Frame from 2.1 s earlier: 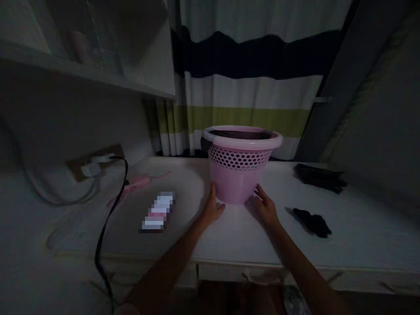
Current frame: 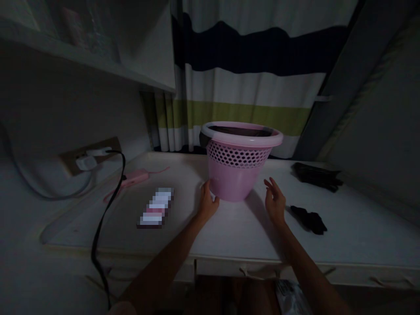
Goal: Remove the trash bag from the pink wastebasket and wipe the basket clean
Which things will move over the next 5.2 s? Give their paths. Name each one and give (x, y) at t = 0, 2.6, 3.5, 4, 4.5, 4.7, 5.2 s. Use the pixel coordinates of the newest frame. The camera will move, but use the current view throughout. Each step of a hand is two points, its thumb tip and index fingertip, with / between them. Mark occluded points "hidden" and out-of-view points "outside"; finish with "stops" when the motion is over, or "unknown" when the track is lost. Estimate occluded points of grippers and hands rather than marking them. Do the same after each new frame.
white plastic rim ring: (242, 134) (243, 138) (314, 72) (361, 175) (320, 185) (314, 179) (309, 187)
left hand: (216, 197)/(211, 180) (204, 126)/(209, 127) (209, 128)/(211, 121) (209, 129)/(208, 121) (209, 129)/(209, 121) (212, 127)/(211, 120) (214, 125)/(212, 120)
right hand: (268, 187)/(271, 176) (214, 108)/(210, 110) (371, 74)/(370, 81) (416, 198)/(414, 203) (363, 203)/(363, 206) (352, 197)/(351, 198) (345, 199)/(345, 205)

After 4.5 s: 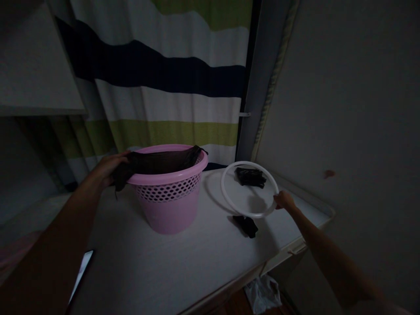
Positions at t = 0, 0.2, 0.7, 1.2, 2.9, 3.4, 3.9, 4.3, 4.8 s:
left hand: (131, 163)/(132, 151) (133, 161)/(133, 151) (135, 159)/(134, 151) (122, 147)/(124, 152) (120, 145)/(120, 142) (153, 152)/(157, 149) (152, 135)/(159, 136) (162, 147)/(165, 149) (147, 169)/(155, 170)
right hand: (275, 197)/(276, 199) (269, 194)/(269, 194) (267, 195)/(268, 200) (238, 154)/(237, 154) (209, 120)/(210, 119) (178, 149)/(175, 146) (181, 143)/(182, 145) (180, 146)/(175, 148) (175, 175)/(174, 171)

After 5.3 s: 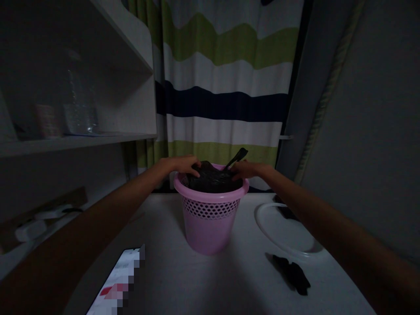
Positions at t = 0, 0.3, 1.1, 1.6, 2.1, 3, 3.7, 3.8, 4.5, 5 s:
left hand: (197, 177)/(201, 171) (181, 170)/(192, 169) (179, 139)/(181, 159) (176, 150)/(175, 149) (174, 170)/(178, 162) (205, 173)/(208, 159) (206, 169)/(208, 167) (206, 169)/(206, 166) (211, 168)/(213, 160) (213, 169)/(211, 169)
right hand: (233, 179)/(231, 178) (237, 180)/(234, 181) (256, 155)/(255, 177) (249, 150)/(246, 153) (249, 176)/(244, 165) (220, 182)/(212, 172) (225, 174)/(223, 172) (224, 173)/(222, 172) (208, 173)/(211, 169) (211, 169)/(211, 171)

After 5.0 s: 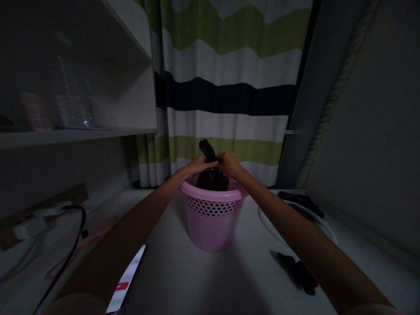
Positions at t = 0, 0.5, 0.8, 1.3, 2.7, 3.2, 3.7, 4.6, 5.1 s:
left hand: (217, 164)/(215, 165) (216, 162)/(211, 165) (215, 163)/(215, 161) (212, 163)/(212, 160) (217, 167)/(217, 162) (217, 162)/(217, 158) (209, 168)/(214, 160) (208, 171)/(211, 168) (200, 173)/(199, 173)
right hand: (215, 164)/(215, 167) (220, 158)/(215, 151) (221, 160)/(217, 159) (214, 162)/(212, 167) (218, 170)/(213, 165) (220, 163)/(217, 154) (220, 161)/(223, 160) (224, 163)/(225, 164) (230, 166)/(231, 165)

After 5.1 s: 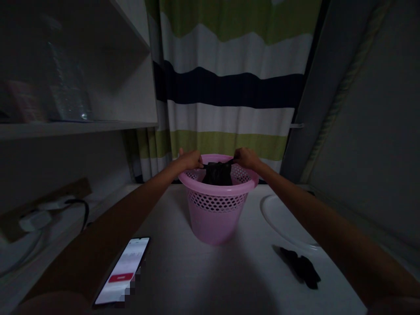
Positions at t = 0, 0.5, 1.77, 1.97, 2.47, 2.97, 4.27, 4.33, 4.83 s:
left hand: (202, 167)/(201, 168) (220, 166)/(219, 163) (210, 173)/(209, 172) (208, 160)/(208, 161) (211, 147)/(211, 144) (203, 155)/(205, 150) (198, 164)/(203, 161) (202, 161)/(206, 158) (218, 149)/(219, 143)
right hand: (233, 161)/(234, 159) (228, 156)/(228, 155) (227, 150)/(231, 149) (228, 156)/(229, 155) (232, 152)/(232, 154) (233, 159)/(235, 159) (235, 168)/(234, 171) (232, 165)/(232, 169) (214, 158)/(213, 162)

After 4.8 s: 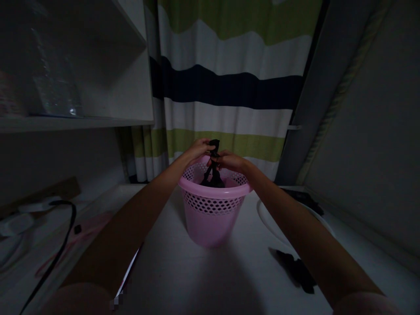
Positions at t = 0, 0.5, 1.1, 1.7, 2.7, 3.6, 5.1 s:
right hand: (211, 159)/(210, 163) (220, 149)/(218, 153) (209, 147)/(208, 148) (213, 154)/(214, 160) (217, 156)/(216, 157) (214, 164)/(212, 169) (213, 169)/(211, 166)

